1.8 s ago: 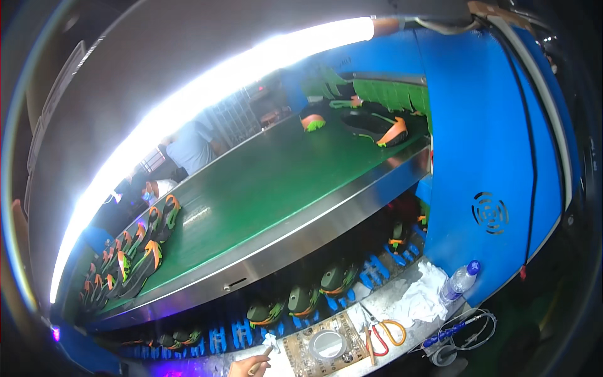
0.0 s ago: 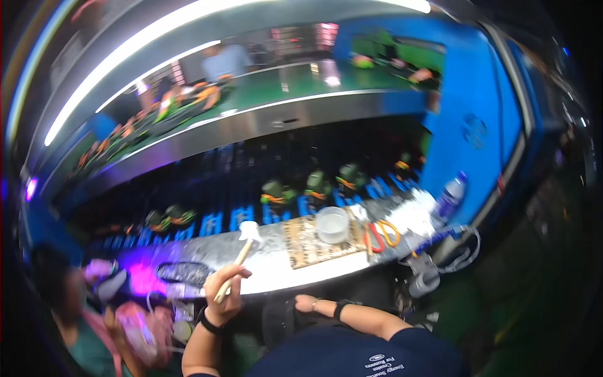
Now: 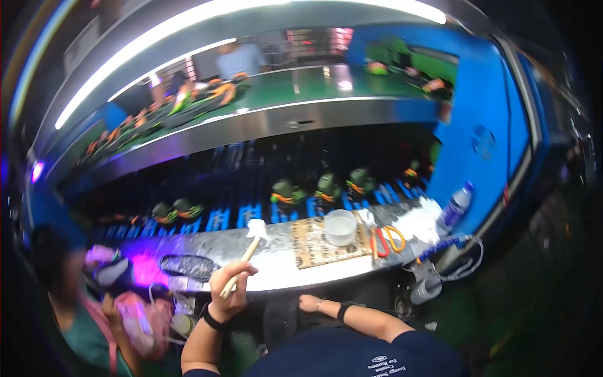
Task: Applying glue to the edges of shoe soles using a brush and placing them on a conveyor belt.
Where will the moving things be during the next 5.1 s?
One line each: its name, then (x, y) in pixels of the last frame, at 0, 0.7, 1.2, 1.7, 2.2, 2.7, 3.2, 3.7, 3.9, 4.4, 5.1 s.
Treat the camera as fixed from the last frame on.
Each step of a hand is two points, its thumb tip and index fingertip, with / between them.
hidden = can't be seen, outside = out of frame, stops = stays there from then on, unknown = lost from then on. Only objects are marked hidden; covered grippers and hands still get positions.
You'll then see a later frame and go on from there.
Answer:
wooden glue brush with white cloth: (243, 260) (254, 252) (364, 210) (386, 214) (377, 215) (369, 204) (368, 210) (376, 207) (372, 207) (355, 223) (347, 227)
black sole with orange heel: (200, 106) (200, 106) (200, 106) (170, 115) (203, 199) (259, 292) (246, 273) (283, 223) (294, 221) (284, 204) (282, 198)
left hand: (246, 273)/(248, 267) (261, 268)/(263, 260) (177, 117)/(163, 124) (133, 117)/(135, 123) (172, 159)/(176, 159) (240, 289)/(262, 276) (243, 285)/(251, 275) (289, 247)/(282, 223) (297, 246)/(288, 218) (292, 238)/(283, 206) (293, 237)/(276, 197)
right hand: (292, 304)/(297, 305) (298, 279)/(292, 266) (357, 213)/(357, 206) (388, 213)/(380, 209) (377, 214)/(372, 210) (362, 206)/(363, 205) (356, 217)/(358, 218) (360, 218)/(361, 217) (359, 218)/(361, 218) (340, 236)/(338, 233) (331, 239)/(330, 236)

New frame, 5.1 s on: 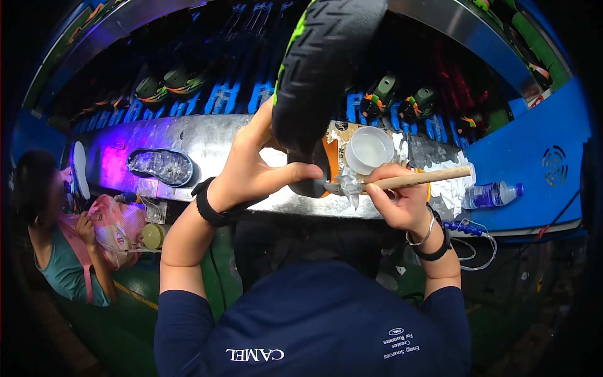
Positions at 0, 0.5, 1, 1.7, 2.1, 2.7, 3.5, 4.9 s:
wooden glue brush with white cloth: (400, 181) (401, 180) (402, 182) (420, 146) (422, 155) (514, 263) (487, 229) (441, 170)
black sole with orange heel: (313, 99) (306, 102) (314, 113) (327, 143) (332, 144) (499, 29) (518, 41) (518, 41)
black sole with orange heel: hidden hidden hidden hidden hidden hidden outside (260, 101)
left hand: (317, 176)/(303, 95) (317, 170)/(304, 101) (321, 157)/(314, 107) (331, 184)/(329, 132) (339, 182)/(336, 134) unknown
right hand: (370, 189)/(370, 184) (374, 186)/(374, 179) (373, 187)/(374, 184) (387, 140)/(389, 136) (391, 143)/(393, 141) (512, 256)/(511, 248) (478, 217)/(476, 214) (412, 174)/(413, 167)

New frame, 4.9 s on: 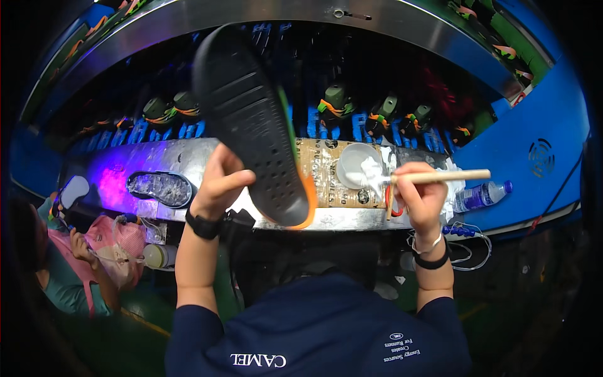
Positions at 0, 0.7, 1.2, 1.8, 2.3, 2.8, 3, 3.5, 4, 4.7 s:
wooden glue brush with white cloth: (424, 177) (397, 194) (393, 197) (398, 194) (417, 158) (402, 199) (398, 216) (460, 207) (486, 245) (486, 213)
black sole with orange heel: (254, 127) (309, 115) (329, 112) (322, 138) (333, 164) (330, 147) (328, 138) (348, 146) (490, 38) (490, 38)
left hand: (250, 176)/(253, 127) (308, 189)/(308, 110) (315, 190)/(314, 110) (321, 179)/(324, 128) (325, 203)/(331, 144) (329, 188)/(326, 129) (330, 181)/(326, 119) (352, 175)/(349, 126) outside outside
right hand: (397, 184)/(397, 177) (368, 198)/(370, 195) (368, 205)/(367, 200) (368, 197)/(370, 197) (385, 153)/(387, 148) (370, 196)/(372, 197) (369, 222)/(369, 220) (449, 205)/(451, 198) (478, 238)/(479, 233) (478, 203)/(477, 198)

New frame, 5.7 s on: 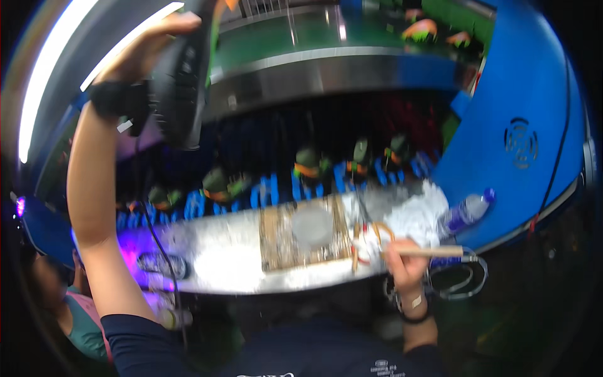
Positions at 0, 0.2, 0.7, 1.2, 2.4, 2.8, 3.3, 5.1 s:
wooden glue brush with white cloth: (415, 251) (369, 227) (347, 206) (339, 218) (319, 246) (319, 246) (312, 284) (450, 255)
black sole with orange heel: (185, 71) (184, 211) (216, 283) (235, 277) (259, 289) (262, 287) (263, 274) (317, 20)
left hand: (186, 17)/(200, 18) (154, 159)/(208, 154) (208, 255)/(237, 255) (222, 247)/(245, 247) (242, 253)/(262, 250) (246, 251)/(262, 239) (247, 238)/(261, 221) (295, 24)/(279, 33)
right hand: (388, 253)/(391, 247) (348, 232)/(348, 231) (333, 217)/(336, 214) (321, 226)/(321, 222) (301, 255)/(301, 254) (299, 251)/(297, 247) (289, 288)/(287, 288) (432, 253)/(427, 249)

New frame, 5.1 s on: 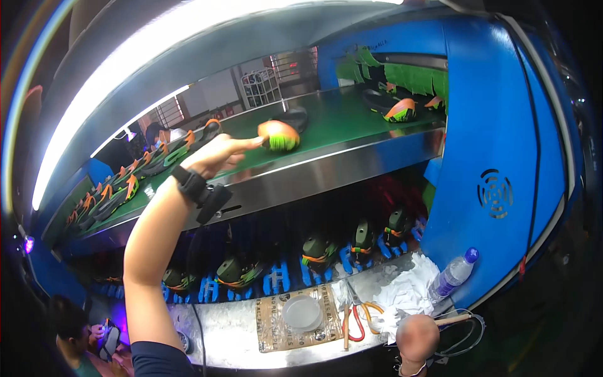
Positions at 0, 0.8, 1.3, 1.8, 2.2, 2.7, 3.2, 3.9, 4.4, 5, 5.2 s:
wooden glue brush with white cloth: (435, 322) (441, 311) (440, 320) (392, 329) (414, 346) (347, 303) (332, 300) (318, 311) (287, 326) (300, 330) (304, 315)
black sole with orange heel: (283, 130) (337, 105) (337, 105) (337, 105) (337, 105) (337, 105) (337, 105) (337, 105) (337, 105) hidden hidden
black sole with orange heel: (205, 136) (211, 135) (213, 135) (229, 156) (233, 172) (248, 351) (238, 359) (234, 363) stops
left hand: (261, 143)/(253, 146) (308, 106)/(295, 98) (196, 150)/(192, 146) (176, 185)/(179, 162) (239, 188)/(224, 154) (235, 331)/(265, 330) (234, 337)/(260, 341) (234, 333)/(255, 336) (238, 338)/(258, 344) (231, 331)/(256, 336) (232, 332)/(255, 329)
right hand: (416, 325)/(411, 322) (419, 311)/(415, 309) (411, 320)/(407, 315) (378, 331)/(375, 328) (381, 348)/(380, 345) (330, 312)/(331, 309) (320, 307)/(323, 306) (301, 320)/(300, 316) (273, 330)/(270, 328) (285, 338)/(283, 335) (288, 323)/(287, 319)

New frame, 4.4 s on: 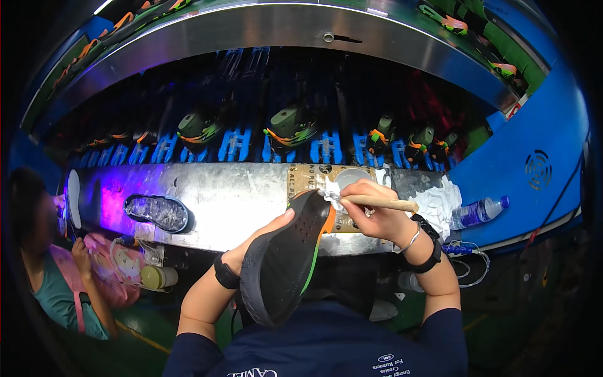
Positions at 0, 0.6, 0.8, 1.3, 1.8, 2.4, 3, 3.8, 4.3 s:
wooden glue brush with white cloth: (370, 201) (381, 208) (388, 191) (380, 193) (380, 187) (370, 241) (382, 207) (366, 245) (387, 198)
black sole with orange heel: (285, 256) (293, 252) (293, 252) (296, 245) (298, 242) (292, 230) (290, 242) (285, 241) (276, 243)
left hand: (292, 211)/(313, 222) (295, 198)/(313, 209) (299, 200)/(312, 200) (297, 197)/(306, 185) (300, 197)/(301, 179) (294, 186)/(293, 165) (296, 199)/(302, 179) (293, 201)/(297, 181) (295, 197)/(306, 194)
right hand: (346, 203)/(346, 200) (355, 216)/(354, 212) (363, 197)/(363, 193) (354, 195)/(356, 191) (352, 187)/(352, 186) (336, 252)/(337, 247) (351, 206)/(353, 203) (330, 245)/(329, 245) (354, 204)/(356, 202)

